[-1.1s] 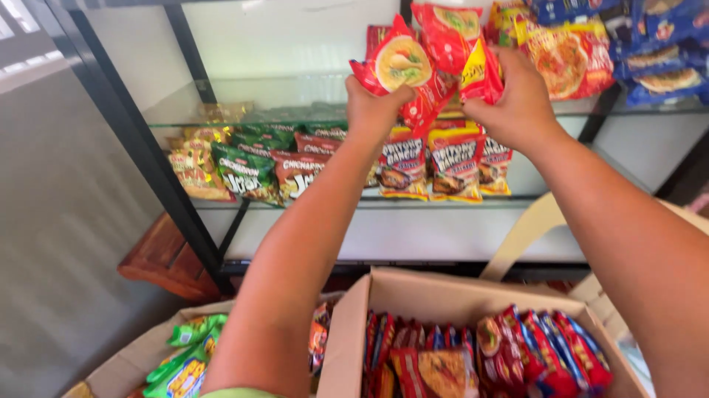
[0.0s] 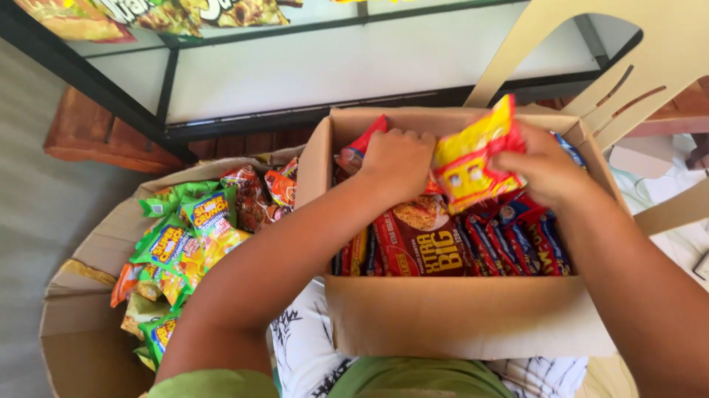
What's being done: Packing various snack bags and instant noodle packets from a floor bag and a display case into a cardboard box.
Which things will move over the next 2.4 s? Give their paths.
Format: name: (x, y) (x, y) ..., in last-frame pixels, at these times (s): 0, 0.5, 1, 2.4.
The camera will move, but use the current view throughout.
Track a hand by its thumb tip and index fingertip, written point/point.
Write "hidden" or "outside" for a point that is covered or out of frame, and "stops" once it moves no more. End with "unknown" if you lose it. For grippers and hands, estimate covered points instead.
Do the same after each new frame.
bunch of red instant noodle packets: (366, 149) (366, 153) (378, 160) (378, 160)
red and yellow noodle packets: (477, 157) (466, 151) (456, 174) (463, 175)
dark red Xtra Big noodle packet: (422, 239) (422, 239) (422, 239) (447, 251)
left hand: (418, 156)/(424, 126) (433, 183)/(419, 152) (448, 164)/(441, 159) (426, 254)/(456, 222)
right hand: (494, 163)/(474, 124) (475, 169)/(498, 142) (452, 210)/(469, 169) (480, 183)/(475, 152)

